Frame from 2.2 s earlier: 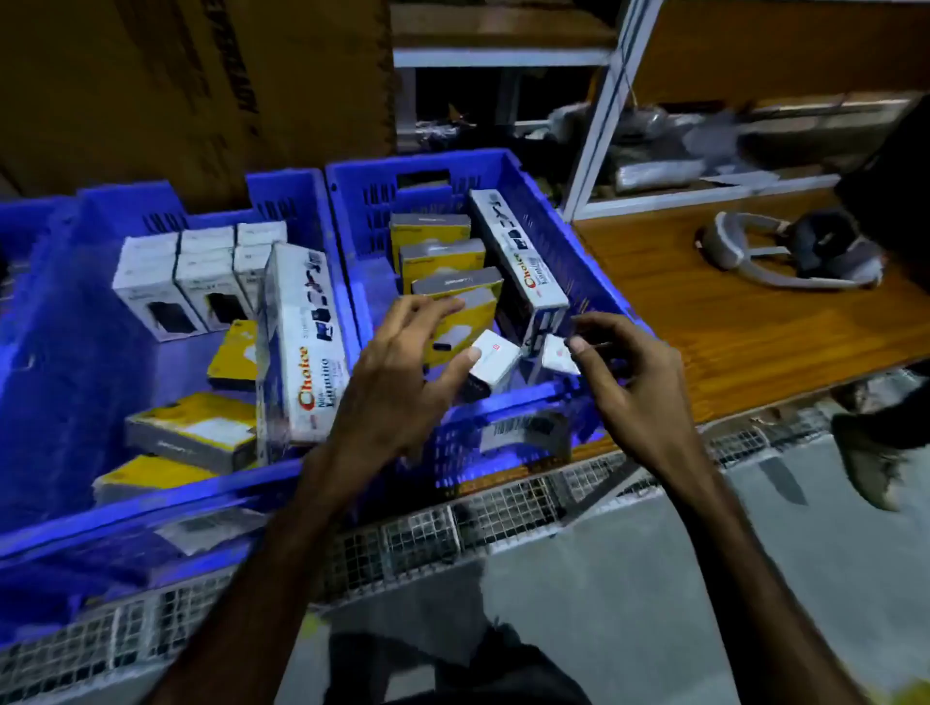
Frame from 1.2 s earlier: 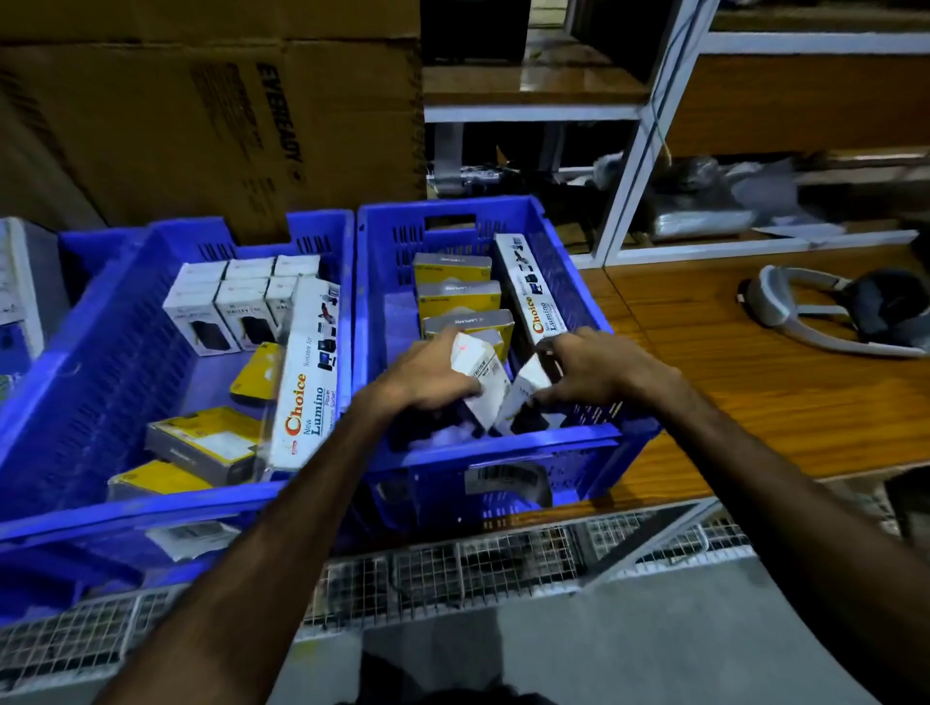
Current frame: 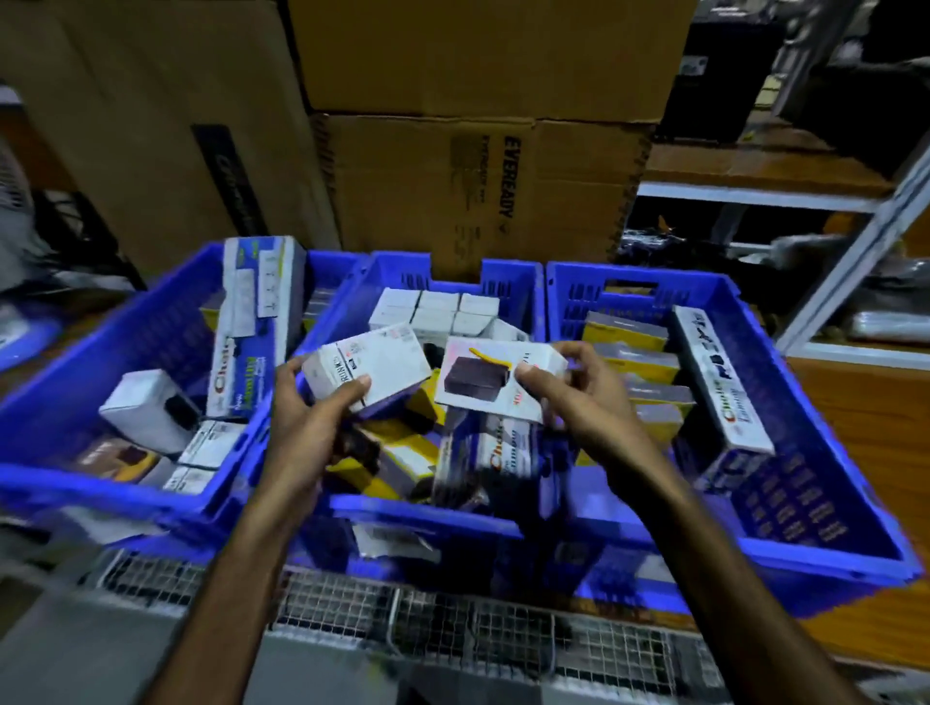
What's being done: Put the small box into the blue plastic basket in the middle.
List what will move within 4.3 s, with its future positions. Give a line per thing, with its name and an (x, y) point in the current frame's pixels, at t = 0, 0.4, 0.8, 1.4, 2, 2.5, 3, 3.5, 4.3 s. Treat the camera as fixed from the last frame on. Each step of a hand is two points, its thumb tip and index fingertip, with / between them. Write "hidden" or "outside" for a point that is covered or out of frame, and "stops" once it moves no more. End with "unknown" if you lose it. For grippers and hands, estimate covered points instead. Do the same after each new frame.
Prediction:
small white and brown 65W charger box: (369, 369) (365, 329) (375, 367) stops
small white and brown 65W charger box: (497, 378) (424, 364) (421, 378) stops
long Choice extension socket box: (497, 429) (497, 429) (497, 429) (497, 429) (511, 420) (497, 392) (518, 293) (684, 279) (614, 338)
left hand: (365, 381)/(328, 364) (360, 329)/(338, 289) (350, 362)/(336, 342) (538, 441)/(489, 392) (539, 446)/(473, 398) (500, 404)/(499, 410) (516, 331)/(523, 326) (631, 287)/(592, 275) (578, 384)/(572, 370)
right hand: (520, 366)/(540, 360) (409, 325)/(432, 311) (456, 359)/(458, 353) (559, 386)/(550, 392) (558, 392)/(550, 399) (560, 387)/(552, 389) (521, 400)/(549, 324) (639, 381)/(714, 307) (601, 345)/(609, 323)

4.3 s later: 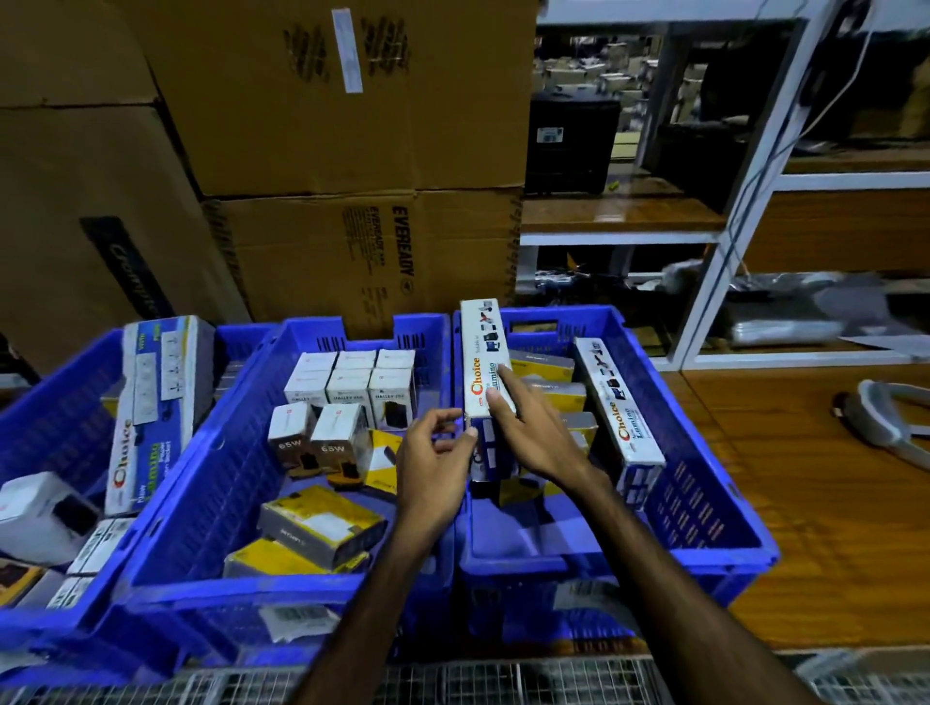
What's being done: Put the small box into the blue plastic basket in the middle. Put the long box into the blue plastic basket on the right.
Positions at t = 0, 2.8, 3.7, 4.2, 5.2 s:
long Choice extension socket box: (487, 381) (499, 349) stops
yellow and grey box: (323, 526) (327, 516) (214, 469) (11, 488) (51, 428)
yellow and grey box: (384, 464) (353, 473) (335, 411) (204, 430) (33, 438)
left hand: (471, 426)/(465, 414) (286, 560)/(307, 513) (189, 502)/(229, 435) outside/(78, 474) (6, 402)/(53, 436)
right hand: (486, 387)/(500, 364) (342, 494)/(377, 460) (368, 401)/(326, 441) (216, 415)/(209, 472) (4, 428)/(21, 456)

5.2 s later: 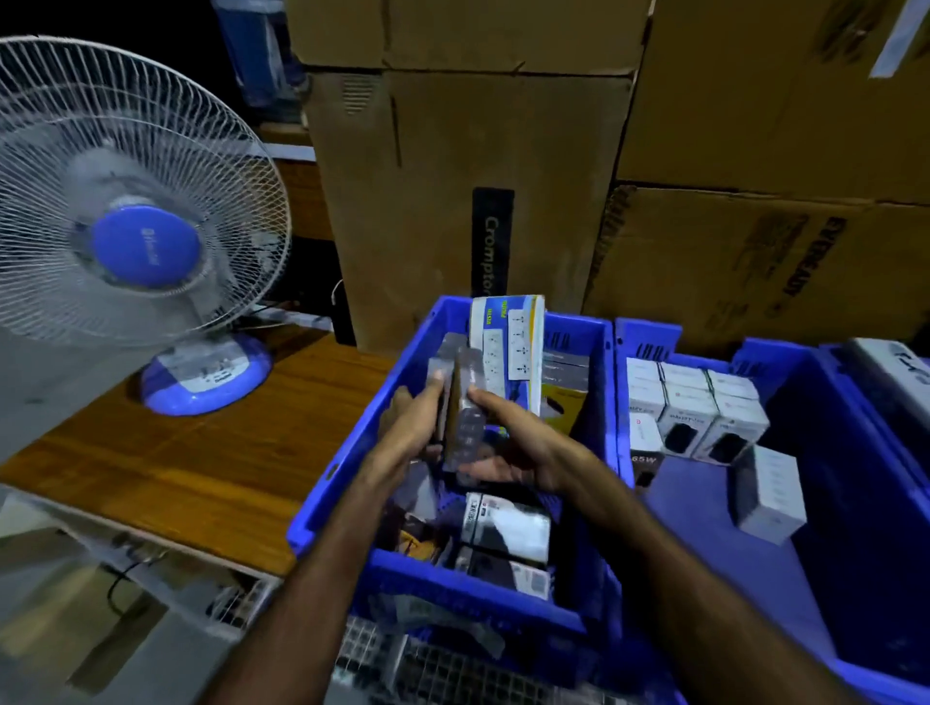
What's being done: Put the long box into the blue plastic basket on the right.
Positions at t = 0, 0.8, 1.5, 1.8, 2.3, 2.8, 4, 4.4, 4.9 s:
small white charger box: (417, 491) (417, 491) (417, 491) (416, 487) (428, 474) (420, 464) (530, 403) (683, 430) (694, 474)
small white and brown 65W charger box: (507, 526) (507, 526) (507, 526) (498, 524) (494, 527) (492, 527) (665, 446) (799, 513) (769, 523)
left hand: (435, 364)/(419, 395) (404, 436)/(415, 425) (419, 485)/(441, 430) (408, 477)/(431, 437) (409, 487)/(426, 410) (396, 487)/(402, 399) (503, 440)/(509, 420) (703, 416)/(666, 392) (724, 430)/(704, 382)
right hand: (463, 395)/(453, 421) (512, 446)/(509, 459) (519, 528)/(494, 488) (509, 543)/(492, 490) (495, 497)/(487, 489) (481, 505)/(467, 485) (708, 444)/(683, 432) (813, 487)/(840, 500) (788, 488)/(805, 467)

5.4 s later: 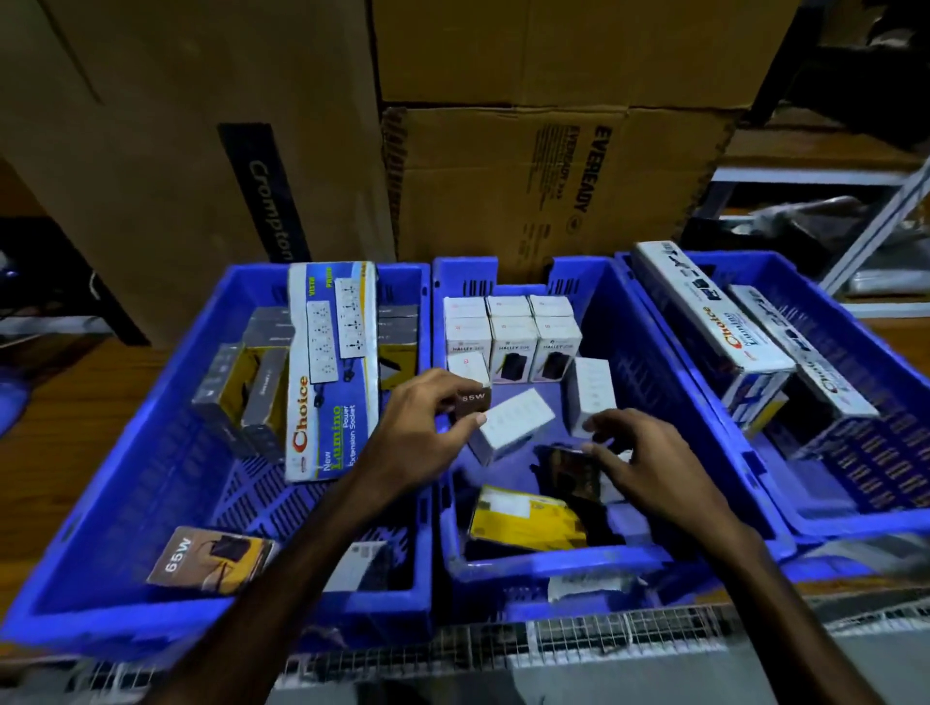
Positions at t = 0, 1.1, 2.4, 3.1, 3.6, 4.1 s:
yellow and grey box: (526, 522) (519, 526) (240, 455) (183, 511) (221, 486) (221, 486)
small white and brown 65W charger box: (212, 561) (212, 561) (212, 561) (212, 561) (237, 559) (259, 556)
small white and brown 65W charger box: (357, 567) (357, 567) (357, 567) (357, 567) (347, 554) (333, 553)
left hand: (477, 416)/(479, 388) (444, 437)/(443, 421) (114, 463)/(116, 457) (173, 490)/(174, 476) unknown
right hand: (583, 444)/(584, 426) (497, 520)/(507, 507) (200, 431)/(269, 402) (296, 541)/(305, 525) (360, 559)/(314, 513) (324, 570)/(282, 526)

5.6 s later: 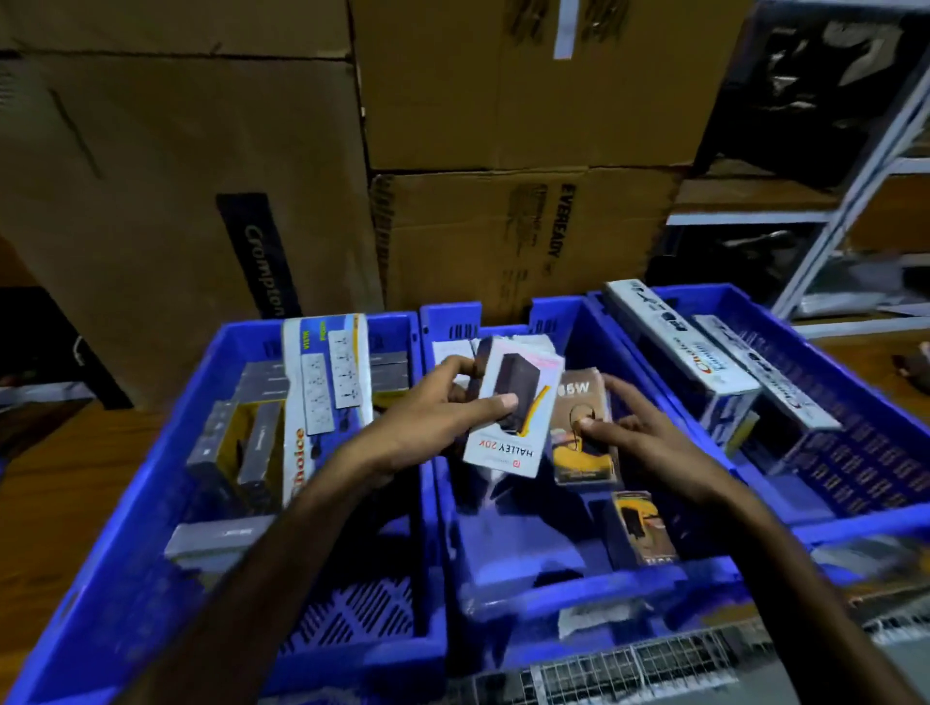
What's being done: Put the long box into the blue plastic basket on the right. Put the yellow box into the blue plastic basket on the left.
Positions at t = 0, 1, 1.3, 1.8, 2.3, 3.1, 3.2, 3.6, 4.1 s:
small white and brown 65W charger box: (513, 408) (483, 523) stops
small white and brown 65W charger box: (583, 430) (537, 548) stops
long Choice extension socket box: (327, 404) (327, 404) (327, 404) (332, 411) (344, 401) (459, 335) (507, 330) (746, 307) (880, 370)
left hand: (517, 397)/(495, 381) (435, 429)/(426, 442) (352, 452)/(334, 456) (397, 425)/(304, 369) (360, 404)/(322, 360) (483, 329)/(413, 280) (530, 325)/(459, 270) (809, 287)/(663, 244) (896, 318)/(804, 246)
right hand: (579, 427)/(585, 377) (540, 443)/(537, 432) (456, 452)/(453, 450) (411, 437)/(411, 442) (425, 428)/(422, 437) (479, 432)/(506, 356) (501, 432)/(542, 343) (767, 392)/(783, 312) (886, 429)/(863, 386)

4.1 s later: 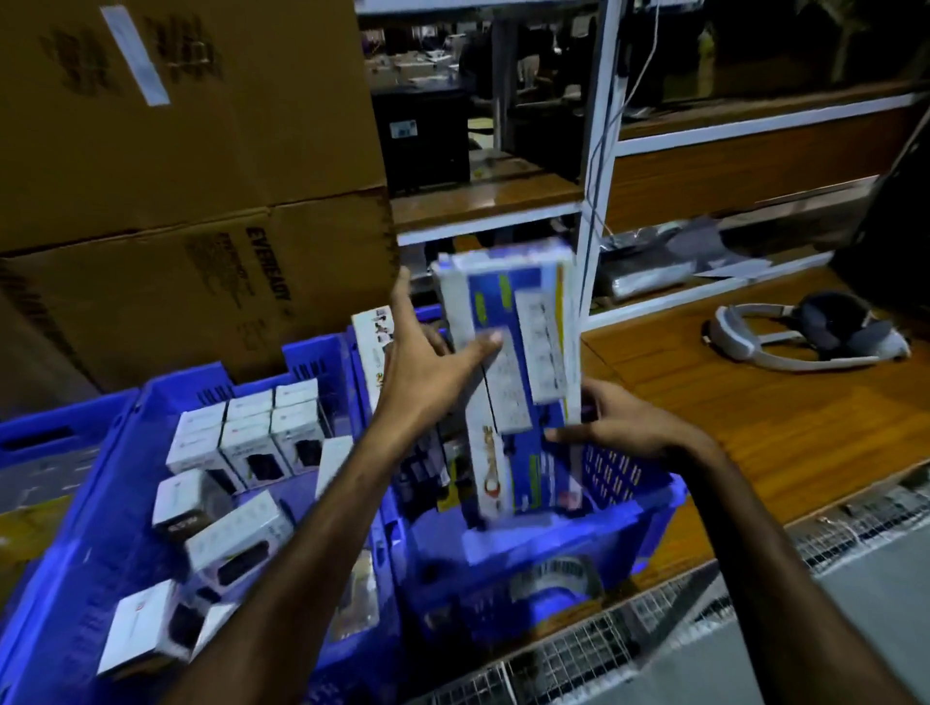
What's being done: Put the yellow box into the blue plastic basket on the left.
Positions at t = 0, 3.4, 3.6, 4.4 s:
long Choice extension socket box: (514, 385) (536, 445) stops
yellow and grey box: hidden hidden (440, 340) (448, 228)
yellow and grey box: hidden (461, 354) (459, 358) (460, 293)
right hand: (552, 440)/(540, 395) (452, 402)/(455, 370) (458, 404)/(463, 379) (459, 270)/(471, 254)

